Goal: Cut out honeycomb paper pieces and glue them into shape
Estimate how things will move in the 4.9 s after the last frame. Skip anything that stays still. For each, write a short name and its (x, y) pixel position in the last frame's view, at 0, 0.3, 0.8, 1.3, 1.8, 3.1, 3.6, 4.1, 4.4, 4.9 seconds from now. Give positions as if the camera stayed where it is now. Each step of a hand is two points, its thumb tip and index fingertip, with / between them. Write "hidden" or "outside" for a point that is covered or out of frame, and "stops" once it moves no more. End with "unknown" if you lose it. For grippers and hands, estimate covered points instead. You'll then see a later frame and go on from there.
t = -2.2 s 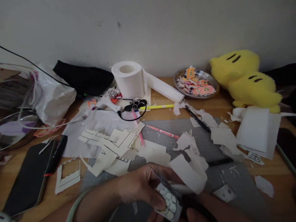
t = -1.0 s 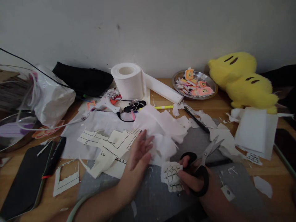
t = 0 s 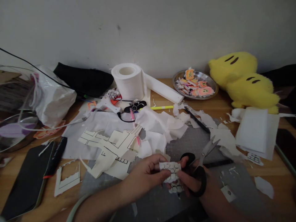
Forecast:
black-handled scissors: (201, 162) (201, 160) (200, 160) (202, 162) (218, 166) (206, 153) (210, 157) (173, 183) (171, 181) (170, 179)
small honeycomb paper cutout: (170, 169) (168, 165) (169, 165) (171, 171) (171, 173) (183, 150) stops
small white tissue piece: hidden hidden hidden hidden hidden (169, 164) (161, 151) (157, 144) (160, 147) (162, 155)
left hand: (174, 172)/(170, 172) (173, 166)/(168, 166) (173, 166)/(168, 166) (175, 173)/(170, 173) (176, 173)/(170, 173) (171, 164)/(167, 164) (158, 155)/(147, 158) (152, 151)/(153, 145) (157, 156)/(157, 147) (164, 164)/(165, 149)
right hand: (175, 170)/(181, 168) (176, 168)/(181, 167) (177, 169)/(182, 166) (178, 169)/(182, 167) (183, 167)/(192, 166) (192, 149)/(195, 147) (200, 168)/(190, 171) (174, 220)/(158, 207) (169, 213)/(158, 205) (166, 201)/(170, 206)

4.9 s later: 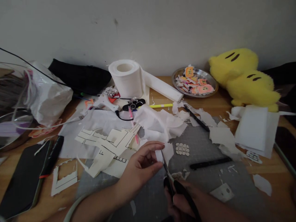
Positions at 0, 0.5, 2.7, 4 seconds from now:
black-handled scissors: (169, 178) (173, 176) (173, 187) (174, 185)
small white tissue piece: (160, 154) (163, 152) (159, 166) (157, 157)
left hand: (163, 163)/(164, 148) (160, 160)/(158, 147) (173, 181)/(168, 182) (162, 163)/(166, 165)
right hand: (165, 200)/(169, 205) (168, 204)/(171, 206) outside/(166, 219) (175, 210)/(168, 215)

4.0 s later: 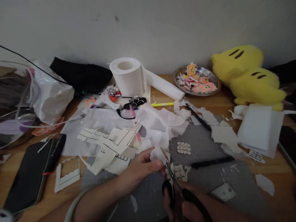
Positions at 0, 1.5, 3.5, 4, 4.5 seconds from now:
left hand: (163, 162)/(168, 164) (168, 163)/(166, 166) (167, 163)/(167, 170) (168, 166)/(166, 167) (170, 171)/(167, 172)
right hand: (177, 209)/(170, 213) (179, 201)/(172, 207) (179, 206)/(173, 212) unknown

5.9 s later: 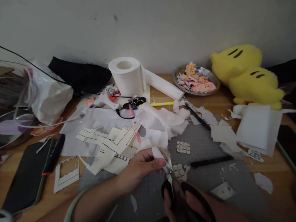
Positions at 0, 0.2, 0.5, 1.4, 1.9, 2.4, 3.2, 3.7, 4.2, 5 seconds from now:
black-handled scissors: (173, 178) (173, 178) (173, 178) (171, 174) (183, 171) (189, 168) (187, 170) (185, 178) (189, 175) (189, 178)
small white tissue piece: (158, 155) (158, 155) (159, 154) (158, 149) (145, 137) (146, 137) (151, 142) stops
left hand: (167, 162)/(167, 163) (168, 162)/(168, 165) (168, 161)/(167, 167) (165, 157)/(165, 162) (149, 138)/(146, 142) (150, 139)/(145, 143) (155, 143)/(154, 149) (154, 141)/(154, 148) (153, 140)/(152, 146) (153, 140)/(152, 148)
right hand: (184, 193)/(171, 213) (180, 193)/(168, 213) (176, 194)/(170, 211) (174, 192)/(170, 203) (181, 199)/(175, 204) (199, 185)/(181, 200) (191, 181)/(176, 208) (205, 206)/(185, 217) (198, 199)/(185, 209) (202, 205)/(190, 218)

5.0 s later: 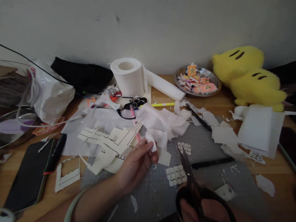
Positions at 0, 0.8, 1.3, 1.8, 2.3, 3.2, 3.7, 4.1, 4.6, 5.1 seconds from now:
black-handled scissors: (191, 179) (175, 196) (179, 181) (177, 180) (176, 183) (177, 180) (175, 182) (175, 180) (174, 183) (175, 183)
small white tissue piece: (151, 141) (151, 142) (155, 143) (157, 148) (155, 149) (156, 150) (154, 153) (155, 155) stops
left hand: (155, 141)/(153, 149) (155, 142)/(152, 149) (156, 143)/(159, 148) (159, 150)/(165, 153) (161, 154)/(160, 157) (161, 155)/(162, 157) (164, 159)/(163, 161) (159, 157)/(163, 162) (165, 161)/(162, 162) (166, 163)/(164, 165)
right hand: (204, 206)/(191, 219) outside/(179, 208) (186, 210)/(178, 214) (182, 202)/(177, 217) (184, 214)/(175, 218) (180, 204)/outside (181, 209)/(178, 220) (178, 203)/(174, 216) (178, 210)/(171, 215) (180, 210)/(172, 216)

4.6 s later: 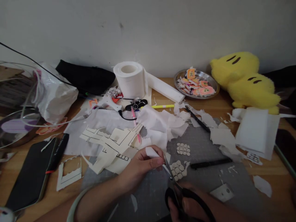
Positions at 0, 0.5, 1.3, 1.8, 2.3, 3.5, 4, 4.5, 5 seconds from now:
left hand: (165, 160)/(162, 161) (165, 162)/(164, 164) (165, 163)/(162, 163) (169, 168)/(166, 169) (169, 166)/(166, 167) (169, 164)/(165, 166) (171, 165)/(167, 166) (169, 165)/(166, 167) (168, 163)/(167, 169)
right hand: (176, 207)/(170, 213) (178, 207)/(171, 215) (171, 201)/(175, 210) (178, 206)/(175, 212) (174, 204)/(174, 215) (180, 209)/(176, 217) (180, 209)/(174, 217) (175, 207)/(177, 217) (178, 210)/(171, 216)

